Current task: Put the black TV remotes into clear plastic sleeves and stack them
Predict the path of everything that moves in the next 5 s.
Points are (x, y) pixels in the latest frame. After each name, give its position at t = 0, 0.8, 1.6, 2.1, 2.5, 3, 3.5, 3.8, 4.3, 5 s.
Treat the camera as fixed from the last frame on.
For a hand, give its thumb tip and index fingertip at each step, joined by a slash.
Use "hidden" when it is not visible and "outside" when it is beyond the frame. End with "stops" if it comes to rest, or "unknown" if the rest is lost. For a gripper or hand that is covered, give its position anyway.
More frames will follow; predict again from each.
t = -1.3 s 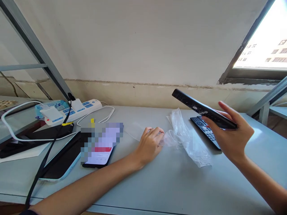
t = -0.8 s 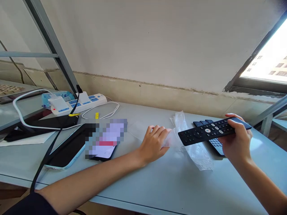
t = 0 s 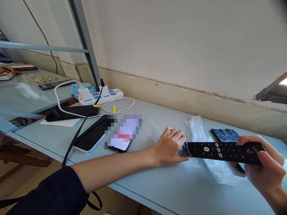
black TV remote: (224, 152) (215, 152) (201, 154) (214, 140) (209, 134) (209, 136) (207, 139) (215, 137) (219, 140) (201, 139)
clear plastic sleeve: (162, 136) (163, 134) (167, 135) (183, 137) (184, 136) (182, 138) stops
left hand: (189, 158)/(183, 144) (184, 146)/(189, 136) (193, 149)/(193, 140) (187, 143)/(188, 128) (189, 145)/(186, 129) (187, 143)/(187, 131) (189, 145)/(189, 129) (180, 144)/(185, 129) (184, 145)/(183, 133) (190, 145)/(188, 129)
right hand: (243, 144)/(235, 146) (217, 151)/(217, 149) (207, 157)/(198, 133) (226, 143)/(213, 133) (230, 128)/(223, 131) (235, 126)/(212, 134) (219, 136)/(203, 131) (229, 132)/(214, 129) (231, 132)/(220, 131) (228, 134)/(199, 127)

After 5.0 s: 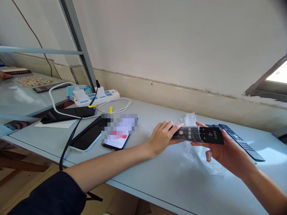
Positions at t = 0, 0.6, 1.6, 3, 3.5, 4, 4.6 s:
black TV remote: (194, 134) (170, 142) (157, 120) (160, 115) (158, 113) stops
clear plastic sleeve: (176, 133) (179, 146) (160, 121) (164, 115) (162, 113) stops
left hand: (184, 140)/(182, 126) (197, 159)/(193, 140) (171, 131)/(180, 133) (172, 128)/(175, 126) (166, 124)/(164, 116) (167, 123)/(167, 117) (182, 133)/(191, 131)
right hand: (217, 127)/(192, 123) (192, 148)/(189, 138) (221, 133)/(217, 134) (212, 139)/(215, 135) (208, 139)/(211, 134) (209, 138)/(209, 132) (206, 137)/(206, 131)

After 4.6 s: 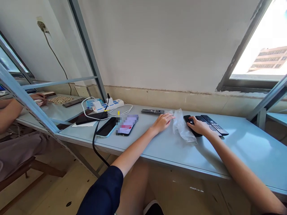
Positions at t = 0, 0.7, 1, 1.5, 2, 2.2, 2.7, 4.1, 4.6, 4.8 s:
black TV remote: (192, 125) (192, 125) (192, 125) (192, 125) (191, 124) (195, 120) (179, 114) hidden (181, 111) (183, 113)
clear plastic sleeve: hidden (181, 126) (181, 126) (179, 124) (173, 119) (170, 119) (163, 124) (160, 119) (159, 126) (159, 125)
left hand: (168, 121)/(175, 119) (172, 126)/(178, 128) (174, 128)/(176, 130) (174, 126)/(175, 126) (174, 125)/(175, 126) (174, 131)/(172, 132) (161, 138)/(163, 137) (163, 119)/(167, 119) (162, 129)/(164, 130) (162, 128)/(165, 130)
right hand: (187, 123)/(188, 120) (187, 122)/(188, 119) (187, 122)/(188, 119) (187, 122)/(187, 120) (187, 124)/(189, 118) (190, 121)/(193, 114) (186, 116)/(183, 115) unknown

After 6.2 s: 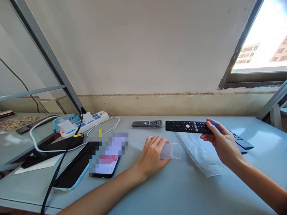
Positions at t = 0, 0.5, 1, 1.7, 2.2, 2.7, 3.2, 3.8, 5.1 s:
black TV remote: (194, 127) (201, 141) (201, 139) (187, 144) (181, 148) (179, 148) (171, 137) (163, 149) (147, 133)
clear plastic sleeve: (157, 149) (154, 149) (152, 150) (148, 150) (148, 145) (158, 146) (159, 137) (171, 150) (152, 133)
left hand: (166, 153)/(169, 146) (167, 152)/(169, 145) (177, 158)/(172, 143) (173, 161)/(169, 150) (167, 155)/(167, 145) (179, 156)/(174, 140) (161, 143)/(169, 128) (184, 159)/(186, 146) (163, 127)/(160, 121)
right hand: (204, 121)/(204, 121) (209, 125)/(213, 125) (209, 124)/(216, 124) (205, 134)/(203, 145) (191, 144)/(178, 145) (189, 147)/(169, 138) (195, 135)/(178, 130) (185, 154)/(192, 146) (198, 136)/(193, 138)

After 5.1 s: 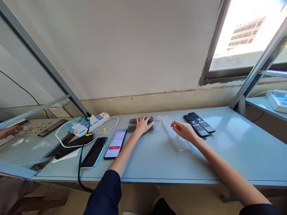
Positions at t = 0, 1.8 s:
right hand: (174, 128)/(172, 129) (169, 130)/(166, 134)

